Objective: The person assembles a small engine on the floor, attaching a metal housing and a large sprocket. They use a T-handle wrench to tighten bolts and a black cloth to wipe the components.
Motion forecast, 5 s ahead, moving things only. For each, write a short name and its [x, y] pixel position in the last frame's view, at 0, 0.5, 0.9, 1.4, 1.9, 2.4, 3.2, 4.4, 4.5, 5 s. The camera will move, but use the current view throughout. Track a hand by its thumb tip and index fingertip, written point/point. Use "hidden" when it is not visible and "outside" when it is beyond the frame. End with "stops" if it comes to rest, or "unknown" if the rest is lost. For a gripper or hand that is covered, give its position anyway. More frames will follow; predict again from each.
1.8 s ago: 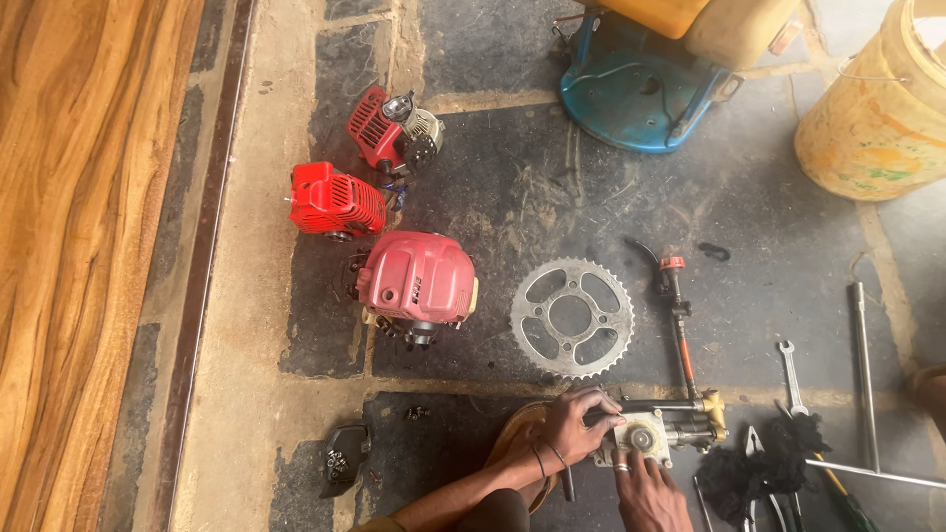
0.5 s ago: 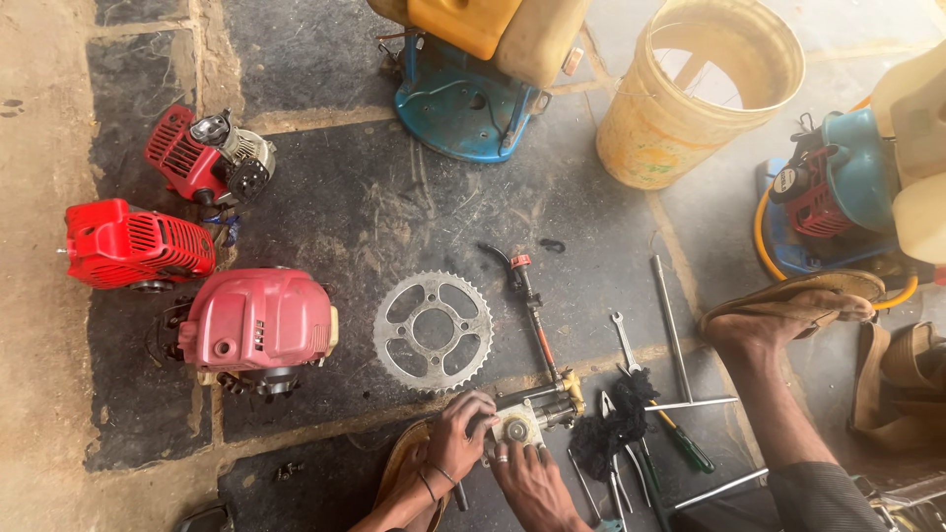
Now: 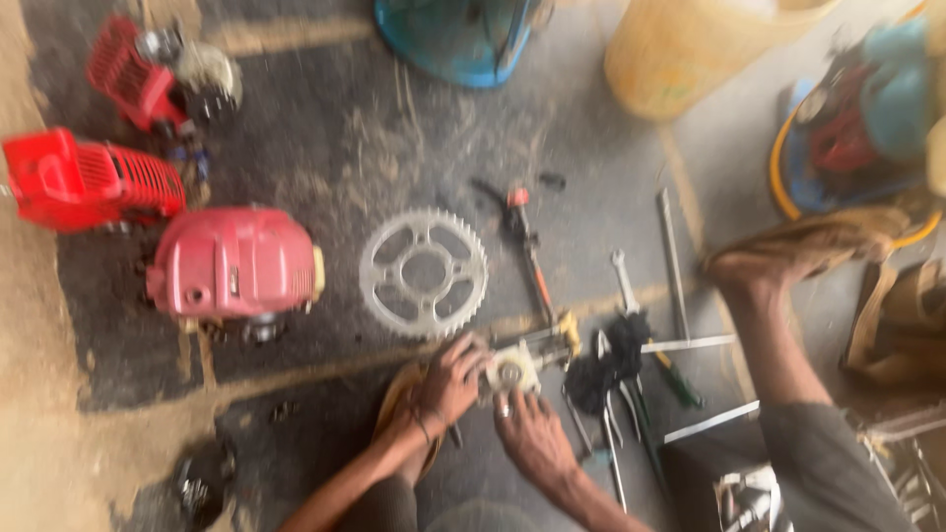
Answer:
steel T-handle socket wrench: [678, 284] [678, 284] [678, 284] [677, 281] [694, 268] [761, 283] [635, 340] [584, 330] [587, 337] [644, 342]
metal pump housing with brass fitting: [517, 368] [517, 363] [519, 363] [524, 361] [527, 363] [521, 355] [513, 347] [516, 338] stops
left hand: [484, 367]/[491, 358] [482, 360]/[494, 352] [480, 361]/[494, 354] [491, 365]/[503, 344] [482, 363]/[503, 345] [475, 352]/[495, 342] [468, 405]/[467, 318] [489, 390]/[476, 311] [490, 389]/[475, 312] [494, 380]/[471, 315]
right hand: [512, 427]/[503, 394] [502, 421]/[507, 396] [524, 457]/[530, 436] [670, 359]/[685, 334] [705, 328]/[700, 322] [792, 317]/[794, 311] [667, 425]/[667, 416] [589, 413]/[584, 415] [575, 406]/[567, 409] [604, 376]/[603, 363]

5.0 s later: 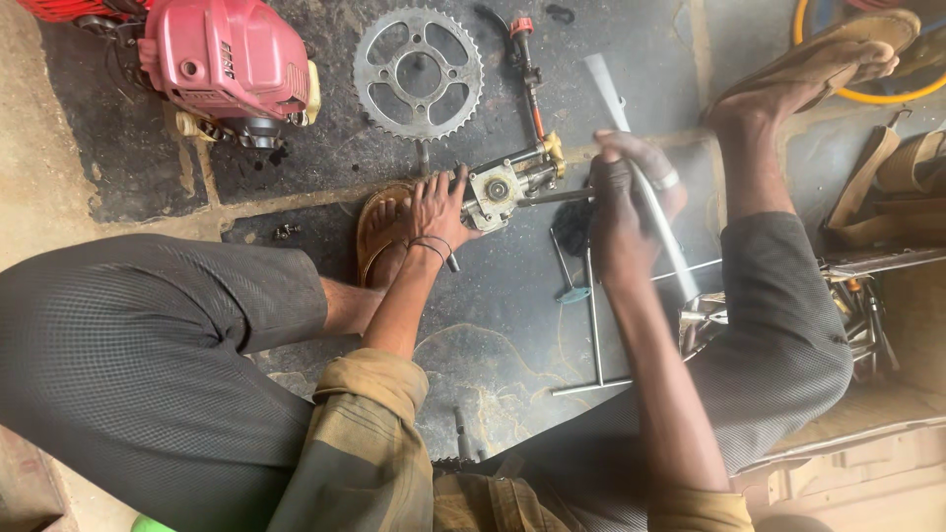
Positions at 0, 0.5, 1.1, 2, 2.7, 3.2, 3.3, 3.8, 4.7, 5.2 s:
steel T-handle socket wrench: [636, 177] [621, 155] [658, 179] [628, 161] [587, 202] [580, 175] [574, 165] [555, 242] [567, 242] [575, 223]
metal pump housing with brass fitting: [503, 186] [501, 183] [501, 185] [506, 189] [507, 185] [500, 183] [502, 183] [502, 193] [509, 205] [507, 195]
right hand: [602, 156]/[602, 147] [605, 154]/[648, 115] [635, 154]/[630, 161] [615, 165]/[675, 142] [572, 193]/[584, 167] [576, 164]/[587, 159] [577, 162]/[583, 152] [559, 259]/[545, 261] [542, 262]/[518, 241] [548, 260]/[513, 231]

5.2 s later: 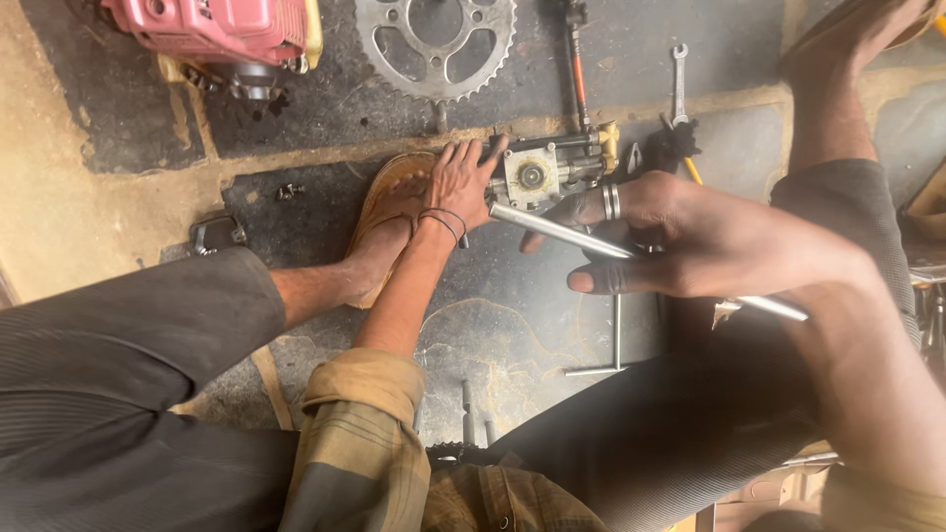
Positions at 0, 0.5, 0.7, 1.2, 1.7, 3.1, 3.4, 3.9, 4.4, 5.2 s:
steel T-handle socket wrench: [618, 253] [666, 177] [693, 147] [680, 122] [683, 101] [628, 134] [620, 164] [677, 147] [689, 144] [729, 103]
metal pump housing with brass fitting: [538, 173] [535, 174] [537, 177] [537, 172] [536, 168] [554, 193] [556, 199] [559, 186] [560, 178] [554, 185]
left hand: [502, 222]/[502, 135] [500, 220]/[501, 132] [500, 221]/[503, 135] [503, 220]/[502, 133] [502, 216]/[499, 130] [511, 227]/[526, 151] [510, 230]/[529, 154] [512, 225]/[522, 143] [514, 220]/[526, 131] [503, 220]/[530, 137]
right hand: [580, 294]/[542, 252] [656, 223]/[602, 158] [657, 181]/[633, 124] [647, 147]/[624, 83] [628, 119]/[624, 56] [608, 165]/[589, 140] [683, 166]/[675, 172] [746, 175]/[752, 162] [726, 155]/[710, 147] [811, 55]/[716, 103]

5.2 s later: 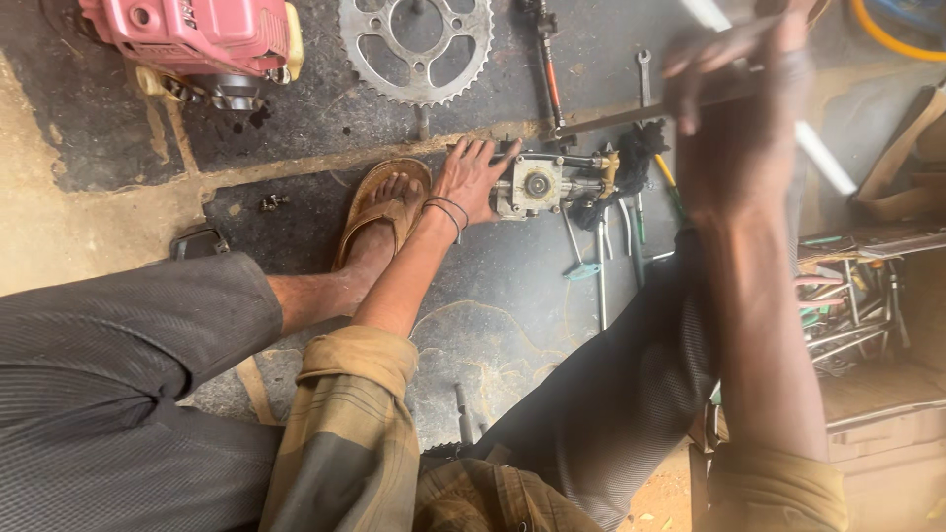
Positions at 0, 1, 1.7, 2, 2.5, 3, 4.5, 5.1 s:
steel T-handle socket wrench: [717, 92] [602, 161] [598, 115] [601, 110] [612, 108] [591, 103] [558, 156] [550, 166]
metal pump housing with brass fitting: [542, 185] [543, 185] [541, 172] [547, 174] [545, 170] [531, 171] [506, 212] [499, 198]
left hand: [494, 222]/[518, 139] [496, 223]/[516, 140] [510, 220]/[504, 136] [511, 220]/[506, 138] [513, 217]/[504, 139] [509, 207]/[498, 142] [521, 204]/[512, 144] [523, 195]/[520, 144]
right hand: [790, 43]/[704, 93] [557, 171]/[566, 134] [590, 150]/[588, 119] [572, 140]/[554, 114] [607, 60]/[627, 19] [591, 226]/[568, 110] [561, 234]/[546, 190] [554, 228]/[539, 181]

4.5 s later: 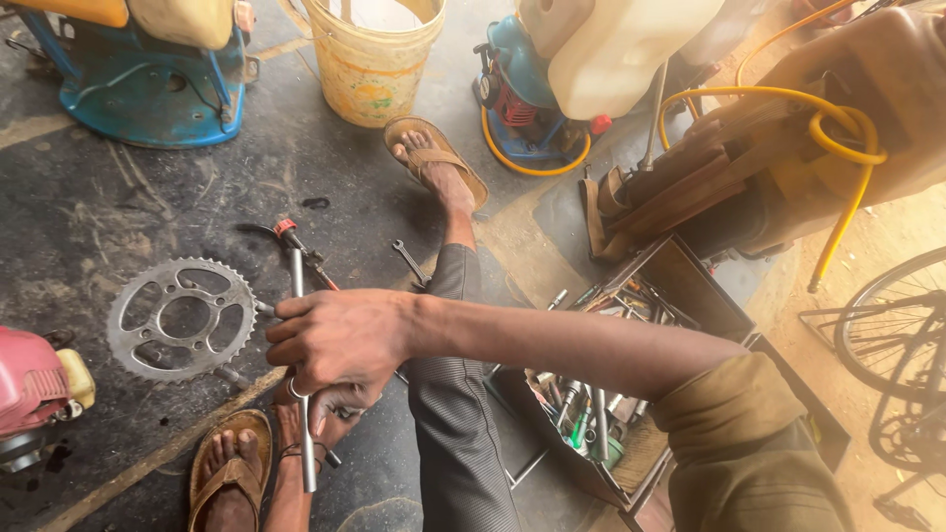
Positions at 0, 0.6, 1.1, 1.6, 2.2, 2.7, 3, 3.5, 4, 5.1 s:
steel T-handle socket wrench: [301, 362] [296, 373] [321, 323] [322, 323] [368, 345] [364, 375] [338, 399] [311, 367] [398, 326] [450, 329]
metal pump housing with brass fitting: [352, 399] [342, 391] [358, 369] [363, 369] [373, 346] [373, 342] [359, 357] [351, 325] [349, 321] [391, 305]
left hand: [361, 385]/[326, 348] [360, 377]/[336, 342] [354, 409]/[320, 357] [365, 399]/[326, 343] [365, 392]/[325, 336] [365, 393]/[323, 332] [364, 392]/[331, 345] [345, 390]/[307, 367] [363, 365]/[312, 339] [518, 156]/[477, 130]
right hand: [336, 410]/[307, 388] [324, 410]/[295, 387] [314, 384]/[294, 333] [319, 327]/[306, 320] [382, 354]/[379, 374] [377, 386]/[377, 404] [346, 441]/[346, 405] [341, 384]/[328, 367] [369, 298]/[365, 332] [431, 313]/[423, 312]

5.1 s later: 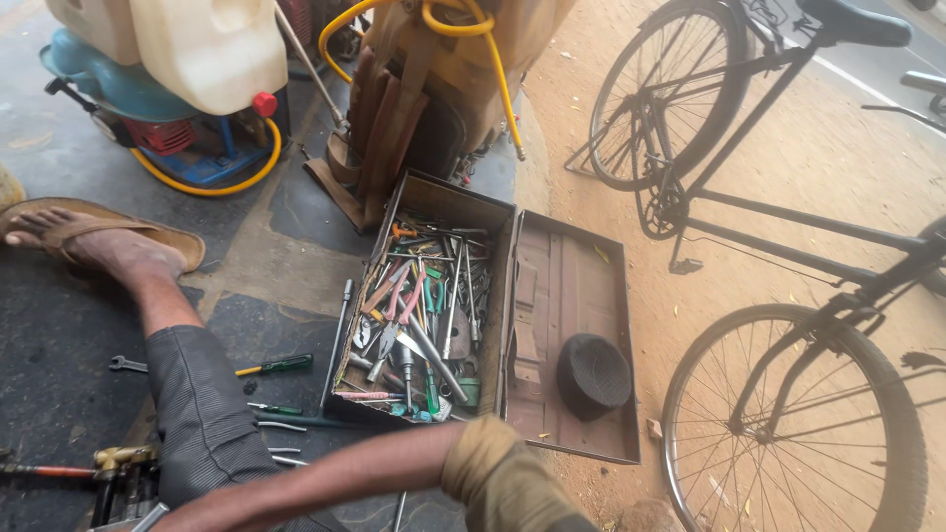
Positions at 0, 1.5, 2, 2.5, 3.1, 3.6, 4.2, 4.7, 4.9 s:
steel T-handle socket wrench: [148, 519] hidden hidden outside outside outside outside outside outside
metal pump housing with brass fitting: [124, 488] [137, 422] hidden hidden [130, 492] [137, 472] [132, 524] stops
left hand: [180, 227]/[107, 225] [219, 277]/[166, 271] [237, 310]/[188, 301] [191, 418]/[142, 414] [177, 515]/[129, 517] outside outside stops

